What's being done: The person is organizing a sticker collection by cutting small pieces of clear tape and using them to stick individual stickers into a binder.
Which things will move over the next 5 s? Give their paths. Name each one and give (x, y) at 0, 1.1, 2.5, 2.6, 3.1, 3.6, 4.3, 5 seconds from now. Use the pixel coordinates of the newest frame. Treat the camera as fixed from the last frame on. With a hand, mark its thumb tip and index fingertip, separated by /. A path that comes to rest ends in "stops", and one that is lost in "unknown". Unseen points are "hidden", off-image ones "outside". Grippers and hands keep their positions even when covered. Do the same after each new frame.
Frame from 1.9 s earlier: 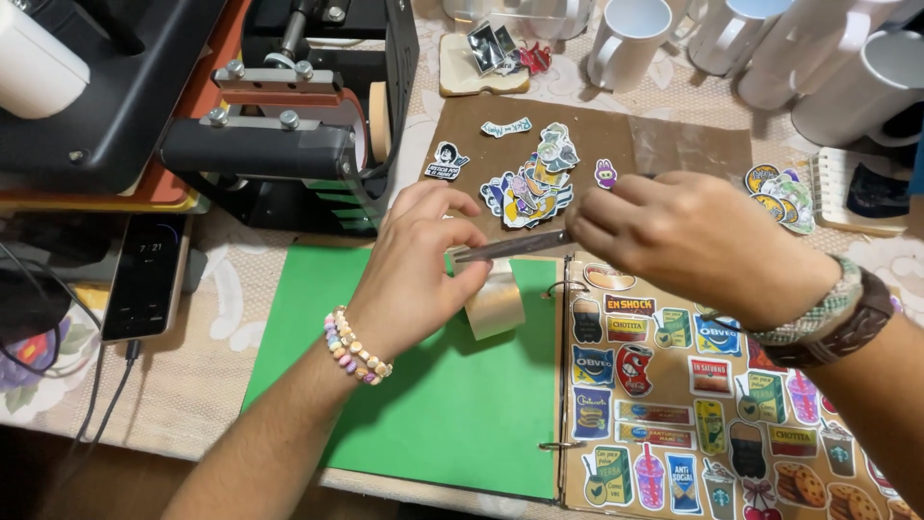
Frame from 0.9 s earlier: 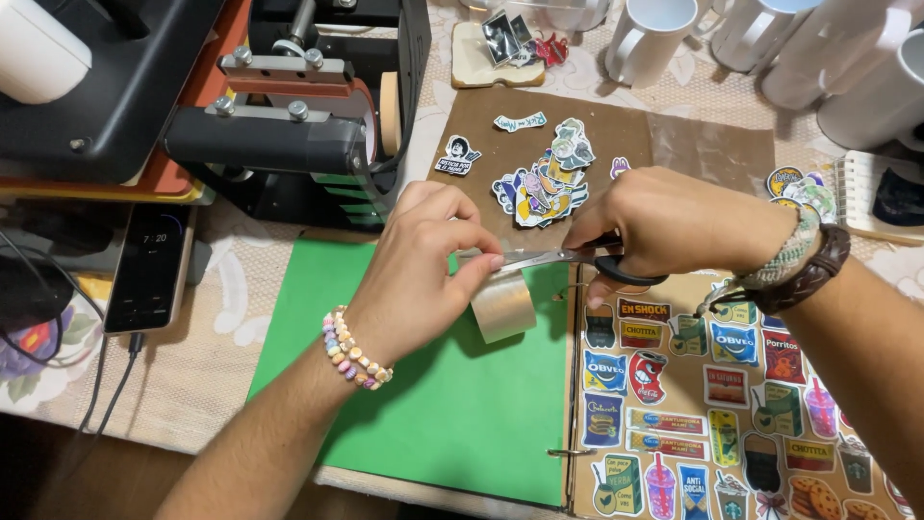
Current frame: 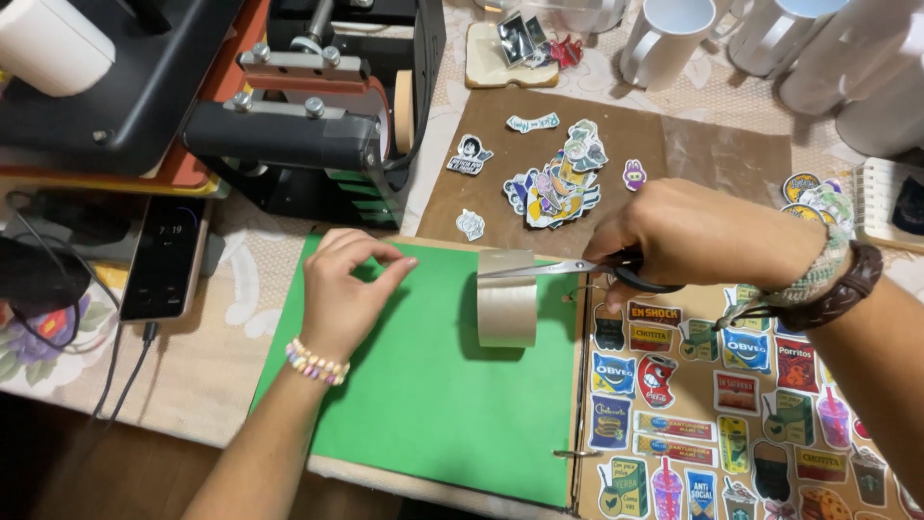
black-handled scissors: (592, 266) (588, 263) (594, 310) (561, 293) (564, 300) (580, 317) (636, 311) (632, 304)
roll of clear tape: (507, 303) (511, 301) (517, 298) (517, 293) (531, 300) (514, 321) (510, 320) (506, 321)
left hand: (414, 258)/(398, 264) (404, 232)/(362, 237) (517, 259)/(513, 262) (515, 253)/(513, 255) (566, 331)/(530, 263) (514, 310)/(519, 315) (543, 266)/(527, 269) (538, 261)/(529, 263)
right hand: (607, 313)/(608, 283) (610, 305)/(618, 279) (546, 355)/(556, 266) (509, 338)/(556, 299) (513, 322)/(547, 288) (547, 335)/(571, 306) (630, 375)/(669, 342) (628, 335)/(642, 333)

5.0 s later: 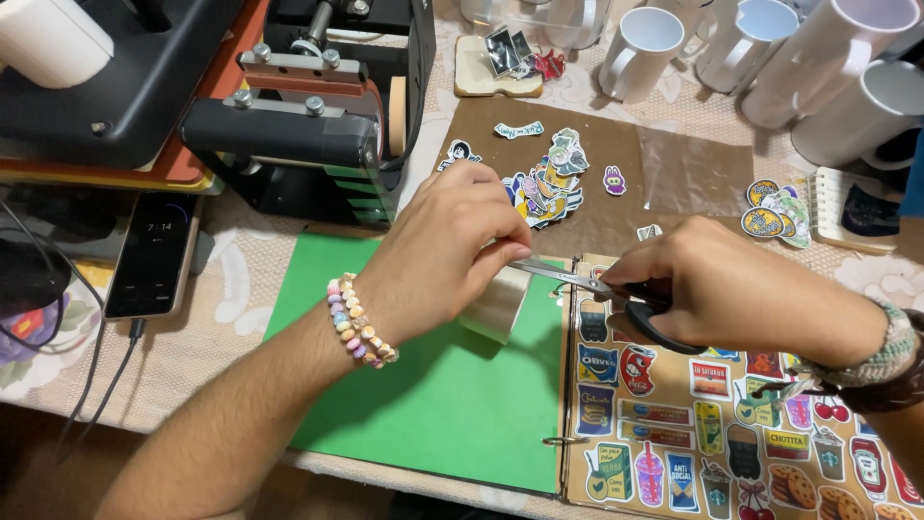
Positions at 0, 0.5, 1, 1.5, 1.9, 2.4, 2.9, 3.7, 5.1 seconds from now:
black-handled scissors: (612, 292) (608, 287) (613, 277) (613, 278) (607, 283) (601, 291) (627, 278) (597, 298) (594, 289)
left hand: (527, 250)/(518, 252) (446, 203)/(438, 197) (300, 159)/(298, 168) (302, 151)/(300, 168) (336, 188)/(313, 200) (506, 294)/(511, 274) (506, 276)/(501, 274) (519, 262)/(518, 262) (268, 162)/(273, 173)
right hand: (609, 320)/(622, 319) (632, 308)/(626, 315) (615, 308)/(630, 302) (615, 303)/(626, 302) (624, 301)/(613, 294) (647, 314)/(630, 301) (694, 292)/(661, 262) (587, 357)/(640, 319) (598, 341)/(642, 314)

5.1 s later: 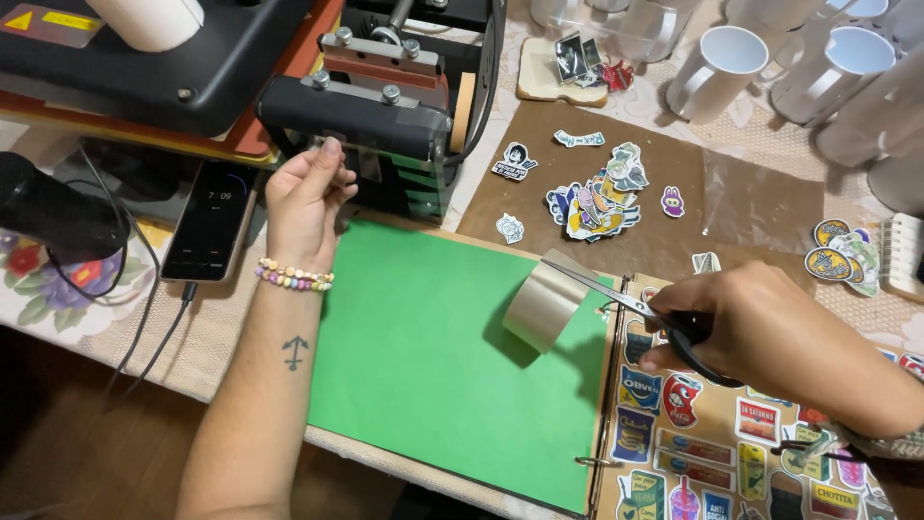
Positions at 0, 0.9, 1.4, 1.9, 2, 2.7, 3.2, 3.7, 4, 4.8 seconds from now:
black-handled scissors: (647, 311) (650, 315) (648, 322) (679, 335) (691, 340) (601, 295) (673, 332) (688, 315) (696, 297) (685, 301)
roll of clear tape: (544, 305) (549, 309) (552, 326) (548, 318) (551, 311) (558, 303) (558, 296) (564, 313) stops
left hand: (335, 144)/(337, 155) (407, 200)/(391, 215) (571, 308)/(573, 297) (573, 292)/(567, 292) (572, 288)/(568, 288) (590, 242)/(581, 247) (591, 264)/(583, 265) (606, 263)/(597, 265) (605, 267)/(597, 271) (599, 270)/(587, 270)
right hand: (645, 364)/(697, 343) (656, 361)/(684, 339) (675, 341)/(689, 340) (705, 376)/(719, 356) (664, 407)/(714, 365) (551, 306)/(570, 313) (625, 383)/(633, 332) (675, 387)/(695, 333) (696, 373)/(705, 305) (674, 372)/(689, 312)

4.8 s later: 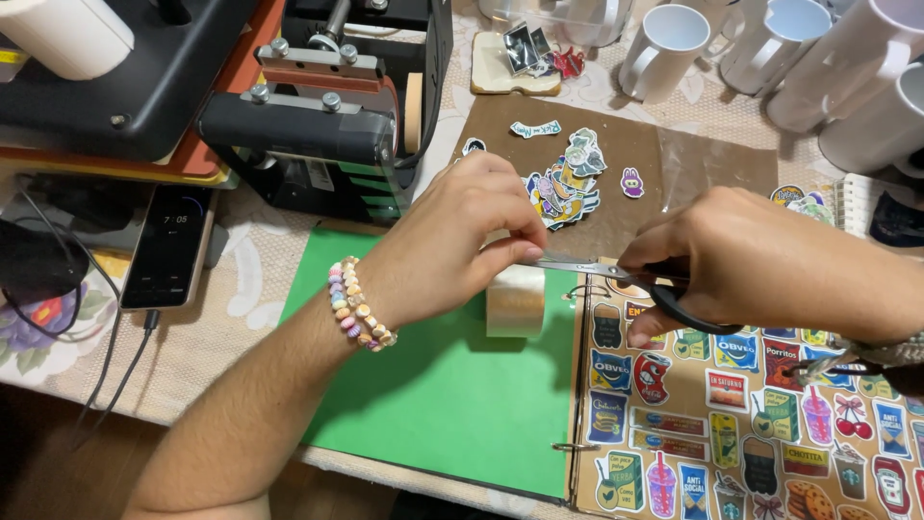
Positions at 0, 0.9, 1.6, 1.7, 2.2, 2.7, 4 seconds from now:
black-handled scissors: (635, 276) (622, 270) (633, 270) (631, 271) (625, 263) (622, 261) (613, 258)
left hand: (543, 254)/(532, 255) (252, 166)/(249, 168) (255, 147)/(255, 161) (254, 146)/(257, 159) (250, 142)/(244, 171) (536, 278)/(534, 256) (533, 249)/(530, 251)
right hand: (630, 346)/(641, 286) (639, 328)/(626, 275) (647, 327)/(644, 279) (646, 329)/(639, 279) (642, 318)/(637, 275) (648, 289)/(637, 266) (617, 319)/(615, 264)

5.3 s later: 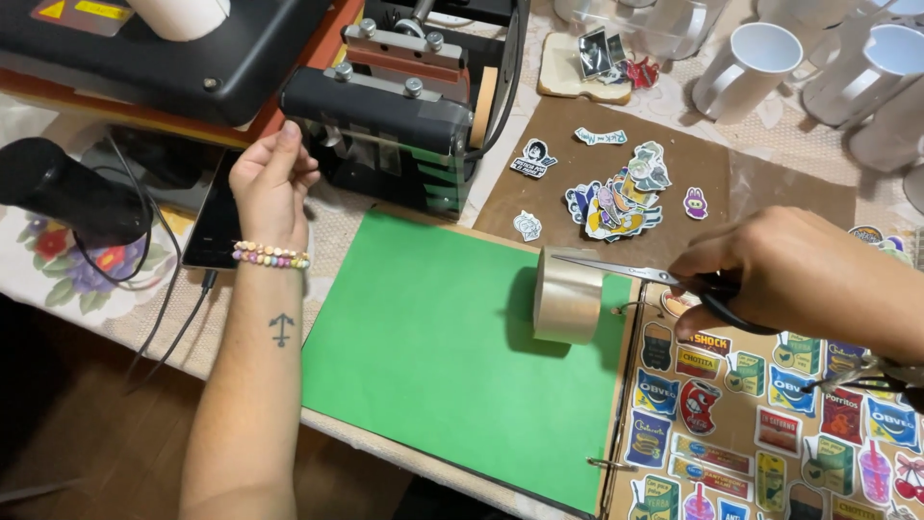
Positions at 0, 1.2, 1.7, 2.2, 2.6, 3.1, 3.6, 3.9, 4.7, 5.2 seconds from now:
black-handled scissors: (676, 280) (678, 280) (672, 286) (675, 275) outside (908, 377) (918, 375) stops
roll of clear tape: (567, 298) (567, 298) (568, 303) (581, 305) (601, 295) (601, 294) (587, 294) (583, 291) (575, 293) (585, 282)
left hand: (293, 123)/(295, 142) (300, 110)/(305, 130) (345, 156)/(332, 181) (598, 274)/(592, 259) (590, 269)/(584, 266) (578, 268)/(572, 267) (593, 265)/(585, 267) (594, 266)/(588, 268) (587, 259)/(589, 263) (604, 299)/(579, 176)
right hand: (684, 336)/(676, 287) (686, 332)/(683, 287) (684, 330)/(679, 295) (708, 284)/(702, 279) (876, 362)/outside outside/(922, 379) (609, 283)/(629, 273) (616, 272)/(630, 274) (589, 297)/(598, 292) (574, 345)/(577, 320)

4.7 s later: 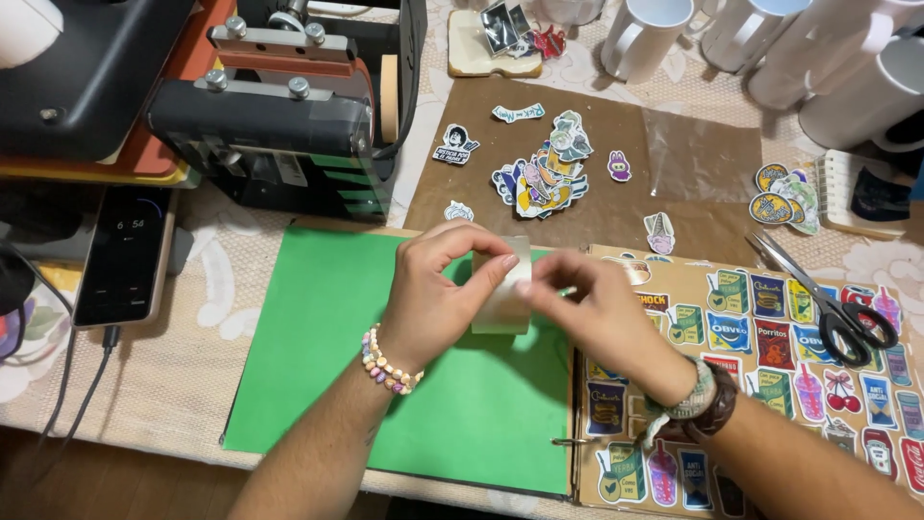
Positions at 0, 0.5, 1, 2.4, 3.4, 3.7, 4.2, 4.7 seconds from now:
roll of clear tape: (501, 290) (505, 279) (522, 222) (553, 41) stops
left hand: (508, 253)/(510, 257) (528, 292)/(485, 169) (443, 223)/(442, 195) (469, 236)/(475, 232) (358, 234)/(339, 212) (365, 225)/(351, 216) (374, 252)/(369, 252) (577, 306)/(570, 304)
right hand: (520, 288)/(530, 280) (511, 341)/(511, 315) (568, 273)/(546, 268) (749, 119)/(763, 80) unknown

